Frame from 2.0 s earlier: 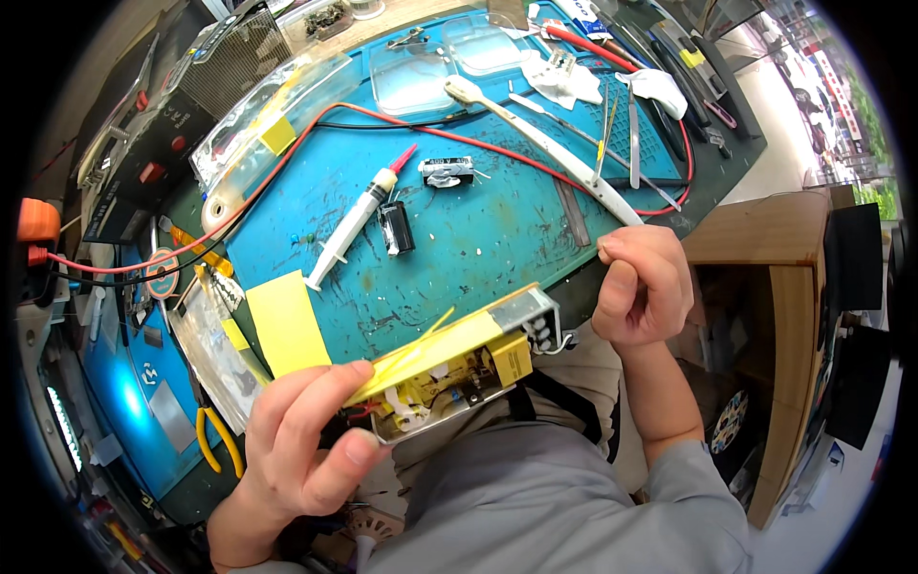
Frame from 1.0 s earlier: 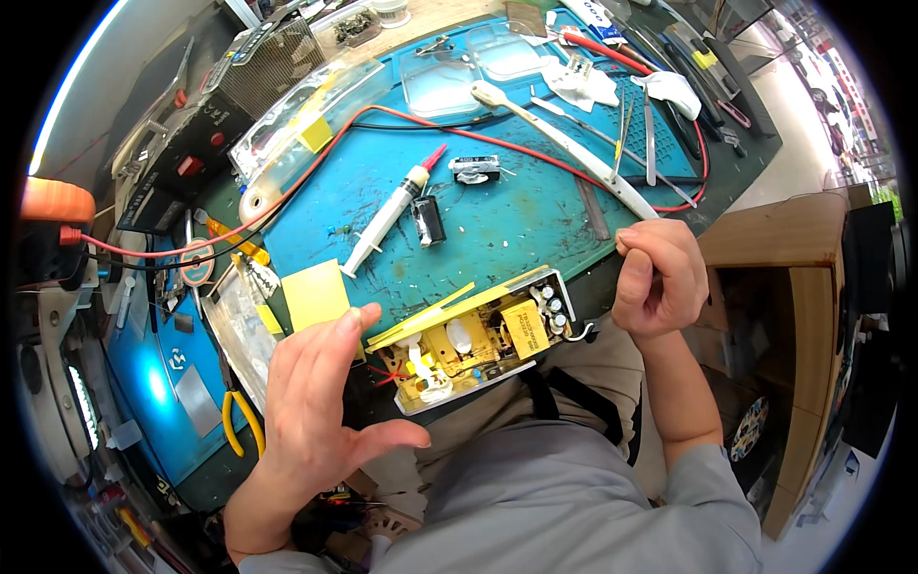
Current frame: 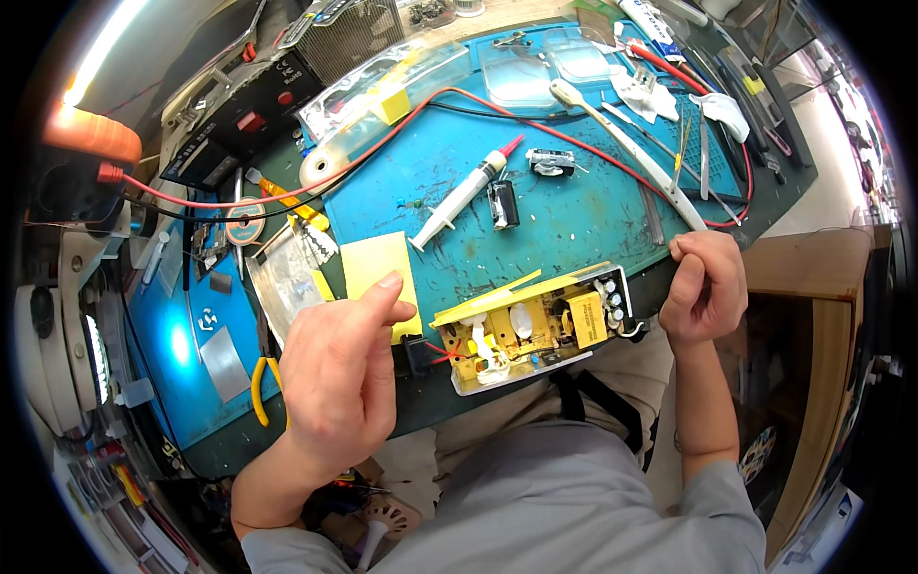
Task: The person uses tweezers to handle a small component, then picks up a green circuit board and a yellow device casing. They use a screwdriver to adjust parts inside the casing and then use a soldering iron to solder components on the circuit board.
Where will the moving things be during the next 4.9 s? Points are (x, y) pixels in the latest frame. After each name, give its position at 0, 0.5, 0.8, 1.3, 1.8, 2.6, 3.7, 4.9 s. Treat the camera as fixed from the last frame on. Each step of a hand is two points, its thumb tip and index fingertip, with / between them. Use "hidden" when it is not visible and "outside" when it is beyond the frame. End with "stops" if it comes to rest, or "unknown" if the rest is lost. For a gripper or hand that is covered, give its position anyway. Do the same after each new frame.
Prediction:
metal tweezers with yellow band: (681, 151) (681, 151) (681, 151) (681, 151) (681, 151) (681, 151) (681, 151) (646, 348)
left hand: (378, 323)/(397, 275) (385, 331)/(394, 278) (464, 404)/(415, 300) (463, 415)/(431, 301) (469, 415)/(451, 322) (475, 419)/(461, 326) (477, 414)/(455, 304) (481, 412)/(479, 314)
right hand: (686, 250)/(686, 239) (684, 249)/(683, 240) (676, 248)/(676, 241) (673, 261)/(666, 250) (689, 315)/(713, 294) (648, 298)/(654, 282) (715, 156)/(706, 133) (600, 353)/(600, 339)

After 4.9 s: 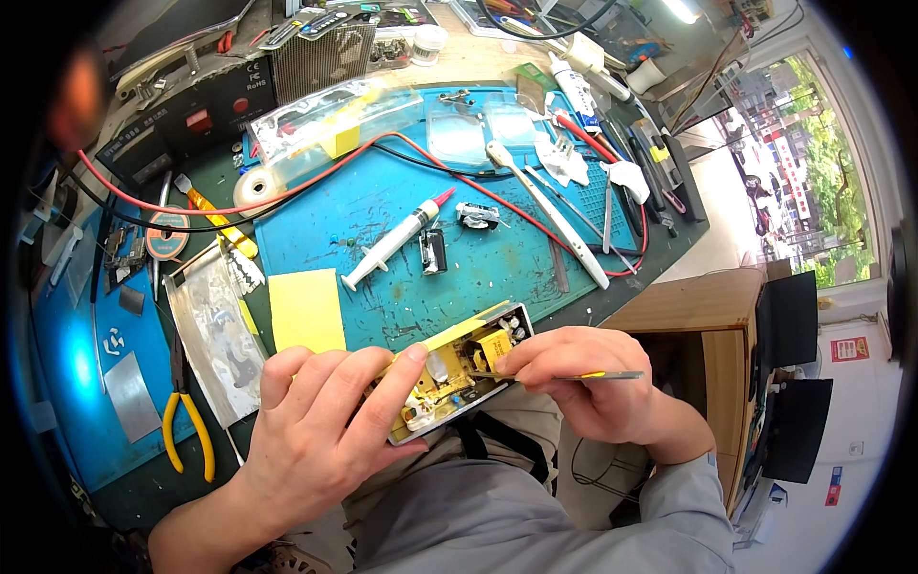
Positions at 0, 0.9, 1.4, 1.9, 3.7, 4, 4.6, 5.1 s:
metal tweezers with yellow band: (562, 377) (565, 367) (567, 367) (567, 361) (558, 365) (558, 358) (559, 366) (558, 371)
right hand: (521, 385)/(525, 371) (525, 379)/(523, 367) (523, 376)/(525, 368) (524, 373)/(524, 366) (512, 364)/(518, 352) (512, 364)/(518, 348) (521, 365)/(521, 366) (521, 372)/(524, 368)

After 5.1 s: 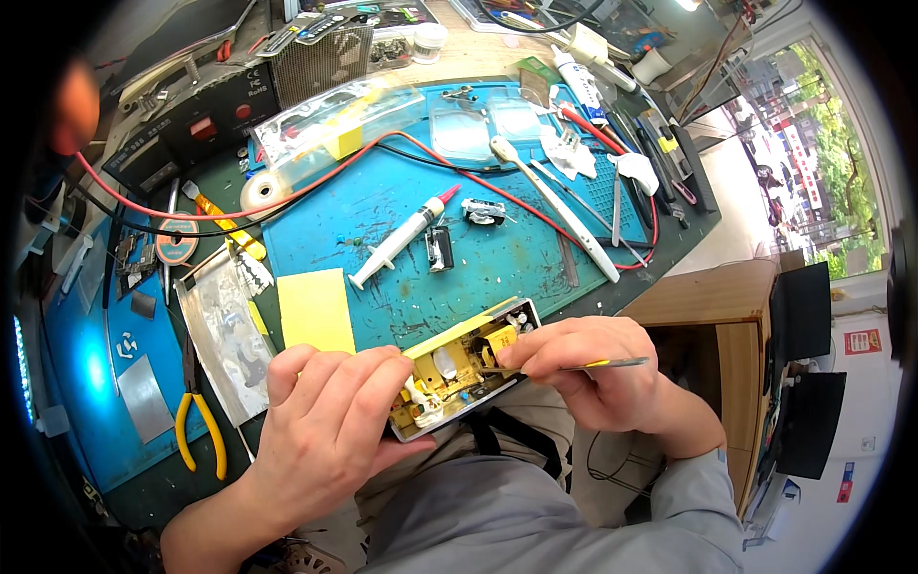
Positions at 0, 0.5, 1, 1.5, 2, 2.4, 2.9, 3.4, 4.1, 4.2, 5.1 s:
metal tweezers with yellow band: (567, 367) (568, 367) (571, 371) (574, 368) (590, 380) (572, 389) (555, 400) (555, 397) (638, 218) (630, 226) (610, 216)
right hand: (529, 368)/(531, 365) (533, 366)/(532, 366) (533, 365)/(534, 370) (534, 366)/(535, 371) (547, 379)/(550, 369) (539, 393)/(536, 371) (526, 404)/(516, 378) (526, 401)/(513, 374) (633, 242)/(632, 214) (624, 234)/(626, 212) (614, 227)/(618, 195)

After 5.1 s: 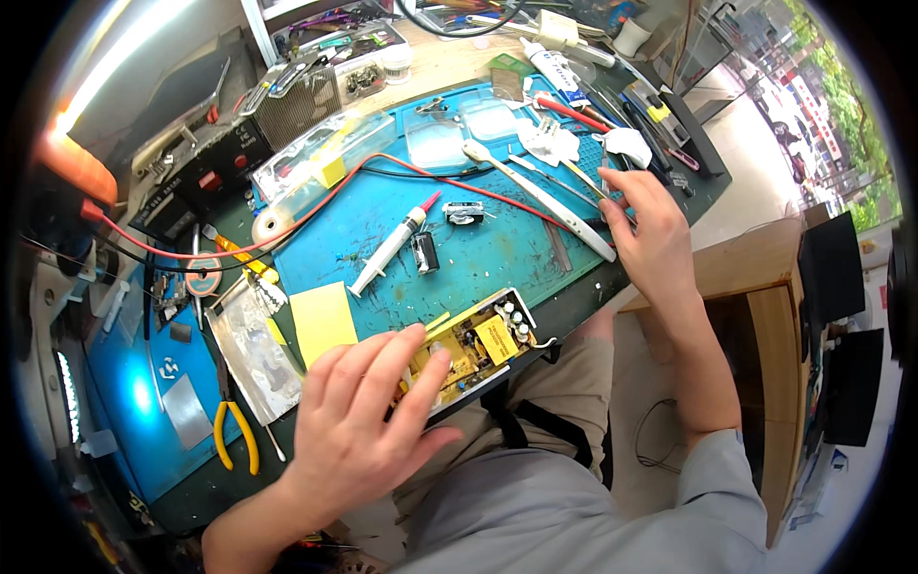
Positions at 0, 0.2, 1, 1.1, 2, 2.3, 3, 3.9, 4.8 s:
power supply circuit board: (458, 354) (453, 350) (416, 366) (424, 372) (431, 393) (426, 386) (437, 380) (446, 382) (444, 348)
left hand: (435, 424)/(434, 353) (453, 413)/(451, 340) (346, 331)/(410, 338) (348, 336)/(420, 341) (389, 434)/(403, 387) (386, 428)/(398, 378) (415, 417)/(415, 367) (432, 419)/(419, 376) (394, 388)/(407, 357)
right hand: (608, 207)/(606, 175) (618, 214)/(620, 173) (628, 310)/(650, 273) (623, 314)/(642, 278) (511, 431)/(515, 360) (506, 420)/(508, 353) (494, 397)/(496, 323) (486, 389)/(492, 328) (512, 388)/(522, 293)

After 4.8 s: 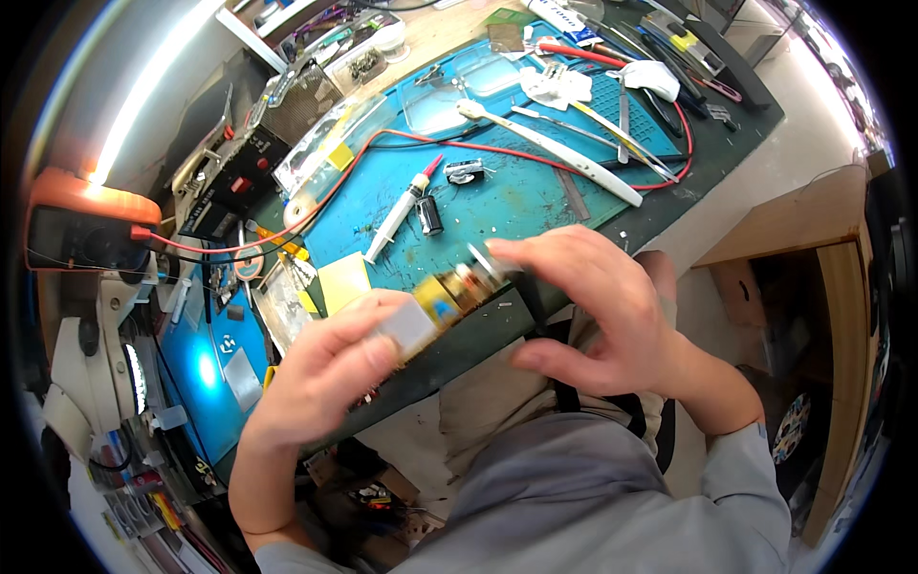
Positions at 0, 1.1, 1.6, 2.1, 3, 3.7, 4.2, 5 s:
power supply circuit board: (435, 310) (424, 311) (426, 310) (416, 307) (432, 294) stops
left hand: (389, 350)/(418, 320) (367, 289)/(429, 293) (374, 288)/(430, 289) (372, 273)/(428, 271) (338, 365)/(331, 335) (318, 423)/(317, 374) (313, 495)/(329, 468) (392, 512)/(400, 511)
right hand: (510, 351)/(500, 249) (492, 325)/(482, 305) (490, 315)/(491, 306) (492, 307)/(462, 246) (538, 251)/(538, 193) (602, 180)/(584, 150) (645, 156)/(621, 126) (629, 98)/(631, 61)

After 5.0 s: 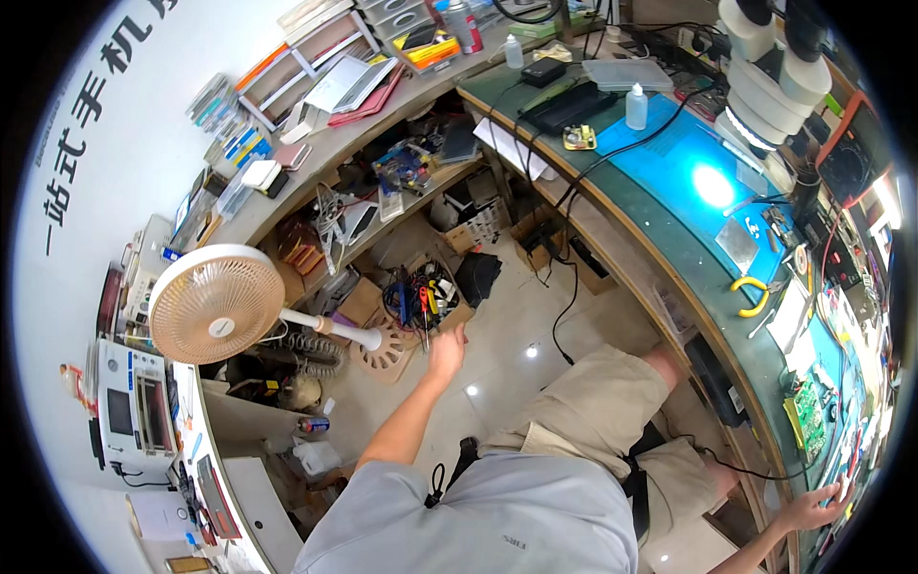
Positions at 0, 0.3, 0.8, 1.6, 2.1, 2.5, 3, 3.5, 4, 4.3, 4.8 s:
small white solder wire spool: (820, 305) (820, 305) (820, 305) (820, 305) (820, 305) (820, 305) (820, 305) (820, 305) (798, 284) (799, 263) (811, 330)
left hand: (459, 332)/(455, 339) (512, 426)/(506, 425) (505, 433)/(501, 441) (497, 447)/(508, 454) (453, 445)/(464, 460) (487, 412)/(489, 419) (570, 425)/(571, 371) (697, 422)/(717, 426) (801, 296)/(796, 266) (807, 272)/(797, 261) (819, 336)/(816, 336)

